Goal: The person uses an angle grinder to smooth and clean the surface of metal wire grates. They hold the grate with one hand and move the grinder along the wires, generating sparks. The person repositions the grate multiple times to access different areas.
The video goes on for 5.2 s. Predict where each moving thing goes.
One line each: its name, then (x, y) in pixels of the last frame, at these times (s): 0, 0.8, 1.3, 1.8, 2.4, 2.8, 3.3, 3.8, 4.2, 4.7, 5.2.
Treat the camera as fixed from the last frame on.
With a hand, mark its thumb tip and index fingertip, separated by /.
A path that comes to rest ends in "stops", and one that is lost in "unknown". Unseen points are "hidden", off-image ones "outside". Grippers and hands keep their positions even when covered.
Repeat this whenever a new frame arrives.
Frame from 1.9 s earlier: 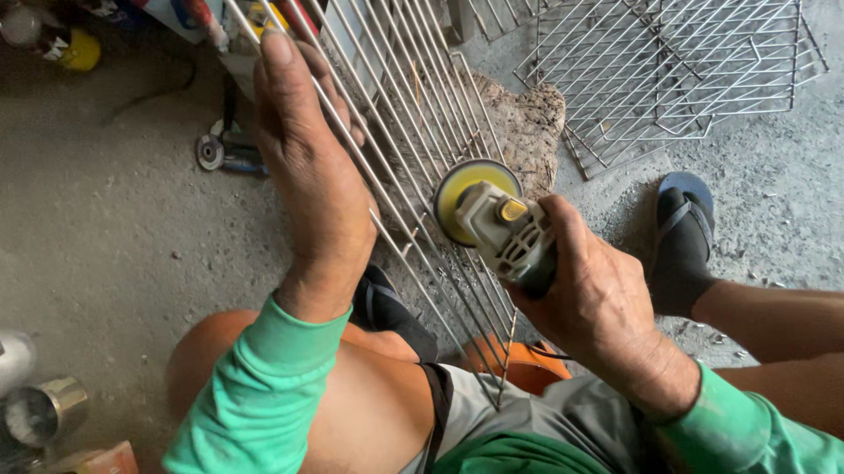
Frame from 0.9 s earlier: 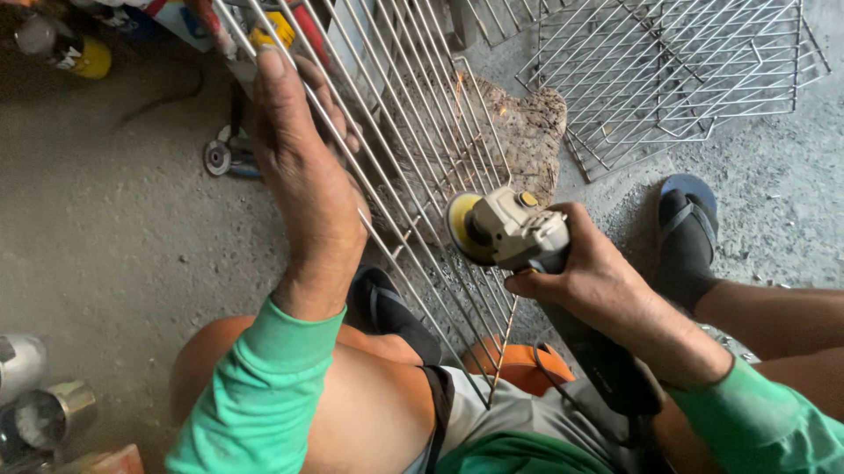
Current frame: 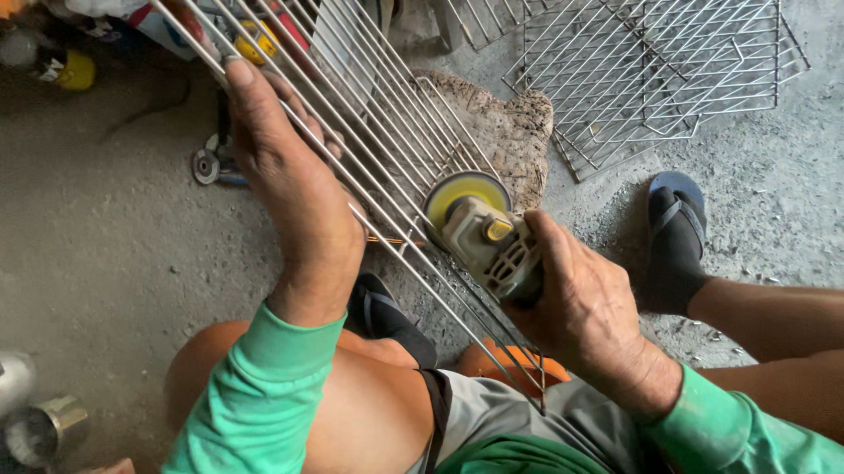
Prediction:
metal wire grate: (382, 158) (393, 150) (386, 158) (399, 156) (400, 165) (403, 175) (397, 160) (389, 160) (392, 174) (389, 168) (398, 181)
angle grinder with yellow disc: (505, 266) (486, 229) (516, 241) (515, 229) (529, 227) (532, 230) (504, 205) (519, 207) (513, 199) (508, 207) (528, 202)
left hand: (226, 61)/(289, 74) (272, 78)/(331, 112) (254, 82)/(311, 101) (310, 117)/(309, 82) (315, 107)/(324, 77) (333, 107)/(346, 73) (301, 74)/(336, 46) (272, 81)/(328, 59) (290, 95)/(348, 83) (274, 93)/(322, 90) (280, 93)/(336, 95)
right hand: (508, 292)/(534, 211) (499, 254)/(513, 175) (496, 282)/(531, 201) (497, 265)/(539, 190) (503, 266)/(543, 187) (503, 253)/(524, 210) (495, 238)/(524, 173) (491, 242)/(522, 180) (493, 236)/(535, 164) (493, 244)/(529, 175) (492, 230)/(530, 168)

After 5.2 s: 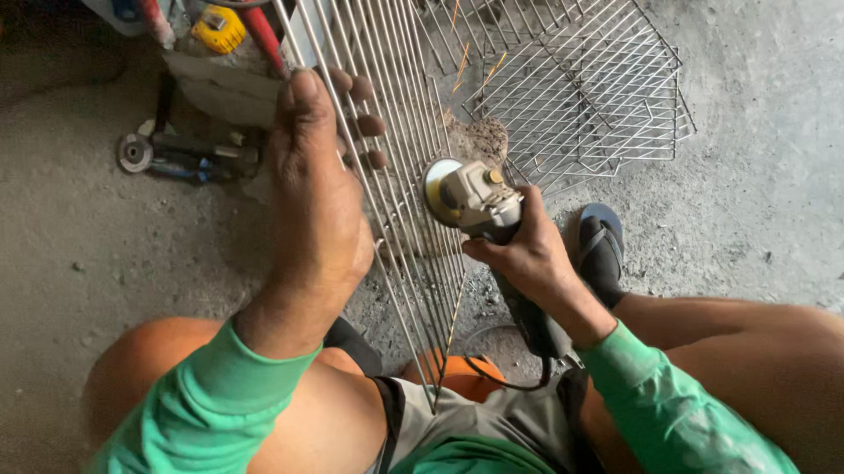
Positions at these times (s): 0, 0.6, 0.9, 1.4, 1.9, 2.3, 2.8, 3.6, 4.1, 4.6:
metal wire grate: (398, 178) (405, 179) (403, 179) (397, 172) (387, 170) (401, 173) (410, 182) (434, 190) (472, 188) (438, 183)
angle grinder with yellow disc: (497, 217) (473, 181) (471, 191) (492, 193) (474, 223) (479, 208) (490, 209) (507, 232) (508, 222) (500, 231)
left hand: (296, 70)/(344, 85) (321, 74)/(364, 81) (316, 70)/(356, 79) (300, 69)/(347, 83) (260, 73)/(308, 71) (283, 72)/(311, 53) (328, 71)/(344, 63) (368, 45)/(385, 77) (436, 46)/(453, 73) (379, 47)/(400, 89)
right hand: (463, 241)/(501, 186) (471, 216)/(505, 150) (470, 215)/(502, 152) (466, 229)/(501, 188) (467, 249)/(502, 192) (468, 236)/(509, 181) (476, 238)/(517, 181) (494, 255)/(536, 207) (491, 243)/(537, 197) (476, 256)/(517, 207)

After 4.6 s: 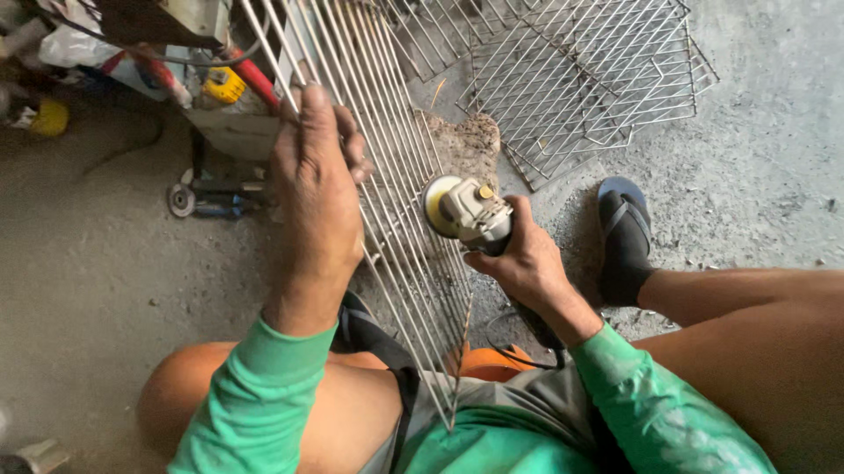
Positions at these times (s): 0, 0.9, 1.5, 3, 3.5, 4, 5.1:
metal wire grate: (392, 198) (384, 194) (378, 194) (381, 194) (376, 197) (398, 190) (376, 190)
angle grinder with yellow disc: (488, 225) (474, 217) (490, 207) (484, 211) (483, 198) (460, 133) (476, 155)
left hand: (307, 88)/(342, 119) (278, 66)/(313, 103) (297, 176)/(285, 119) (269, 148)/(274, 100) (302, 162)/(306, 117) (360, 173)/(386, 192) (335, 173)/(369, 202)
right hand: (468, 253)/(503, 199) (465, 242)/(494, 190) (469, 235)/(501, 198) (474, 232)/(506, 185) (482, 222)/(509, 169) (462, 157)/(483, 105) (461, 188)/(500, 135)

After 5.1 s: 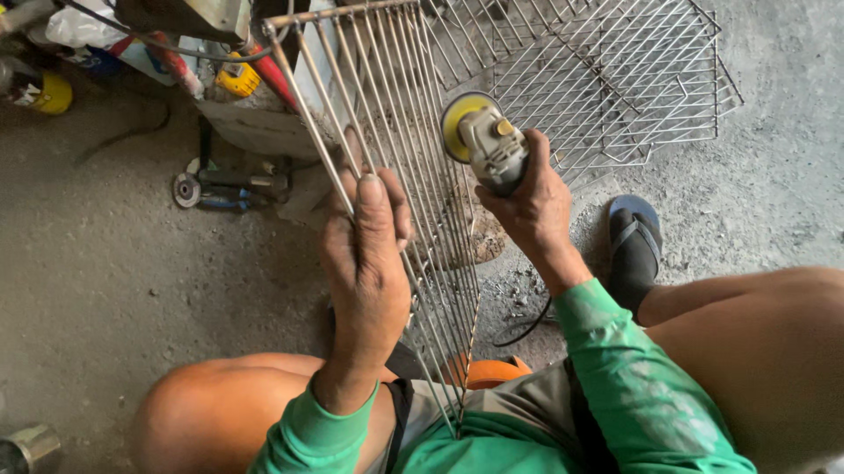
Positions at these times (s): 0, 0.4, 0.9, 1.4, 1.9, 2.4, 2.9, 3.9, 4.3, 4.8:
metal wire grate: (409, 198) (412, 197) (405, 199) (413, 197) (424, 202) (419, 201) (404, 220) (415, 171) (407, 164) (392, 180)
angle grinder with yellow disc: (498, 159) (512, 157) (509, 154) (512, 150) (496, 168) (500, 174) (502, 211) (501, 237) (507, 255) (515, 270)
left hand: (369, 179)/(400, 209) (360, 187)/(398, 210) (349, 182)/(377, 150) (352, 187)/(388, 213) (406, 176)/(422, 195) (378, 171)/(406, 199) (308, 121)/(357, 160) (334, 15)/(342, 34) (319, 34)/(324, 43) (301, 35)/(312, 52)
right hand: (480, 191)/(524, 139) (487, 191)/(531, 139) (480, 186)/(514, 144) (483, 172)/(514, 138) (492, 185)/(521, 137) (496, 194)/(525, 146) (495, 231)/(522, 187) (507, 255)/(521, 217) (511, 277)/(526, 232) (514, 299)/(530, 245)

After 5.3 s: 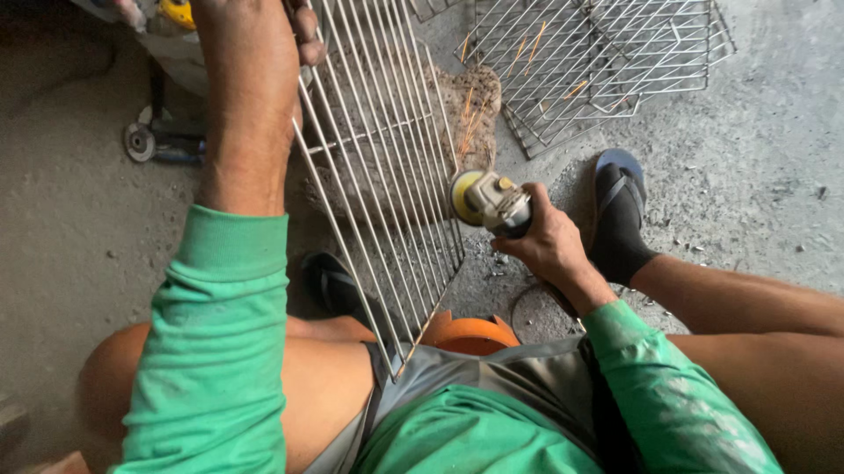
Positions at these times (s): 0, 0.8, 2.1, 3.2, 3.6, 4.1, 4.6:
metal wire grate: (369, 132) (369, 139) (365, 133) (366, 148) (319, 125) (368, 138) (383, 136)
angle grinder with yellow disc: (506, 212) (491, 200) (497, 208) (474, 191) (479, 238) (453, 228) (471, 238)
left hand: outside outside/(284, 21) outside/(272, 1) (248, 12)/(280, 36) outside/(195, 3) (252, 37)/(311, 64) outside
right hand: (496, 242)/(519, 190) (478, 230)/(509, 187) (486, 240)/(509, 196) (449, 229)/(473, 171) (469, 275)/(483, 208) (437, 275)/(453, 190) (458, 278)/(488, 187)

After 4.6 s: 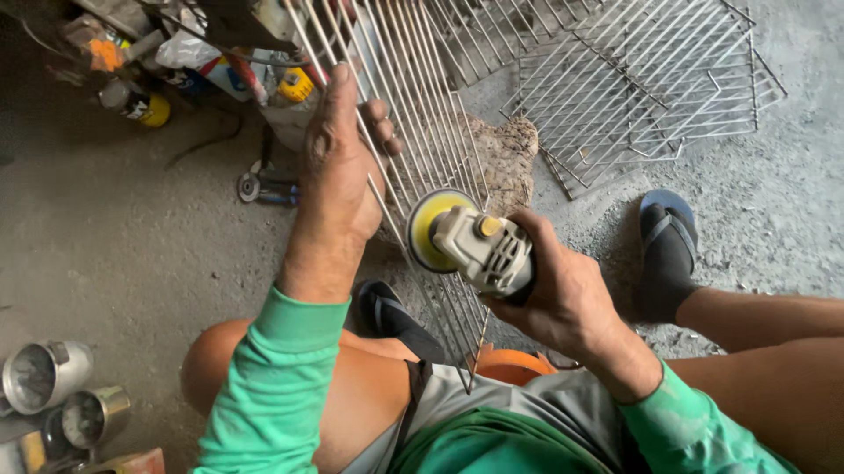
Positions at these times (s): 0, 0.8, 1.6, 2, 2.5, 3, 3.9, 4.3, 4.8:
metal wire grate: (422, 171) (432, 172) (418, 189) (418, 195) (411, 191) (398, 196) (399, 212) (409, 206) (407, 204)
angle grinder with yellow disc: (498, 261) (509, 276) (508, 276) (513, 263) (521, 226) (532, 213) (547, 157) (538, 131) (543, 142)
left hand: (335, 73)/(366, 55) (385, 111)/(399, 106) (342, 119)/(361, 126) (340, 140)/(360, 139) (331, 154)/(356, 148) (318, 165)/(340, 157) (328, 211)/(346, 200) (343, 216)/(361, 205) (343, 217)/(361, 204)
right hand: (486, 296)/(514, 215) (508, 294)/(528, 221) (494, 310)/(522, 235) (493, 301)/(520, 236) (502, 255)/(534, 209) (505, 239)/(541, 204) (519, 187)/(565, 146) (520, 167)/(559, 115) (538, 178)/(567, 123)

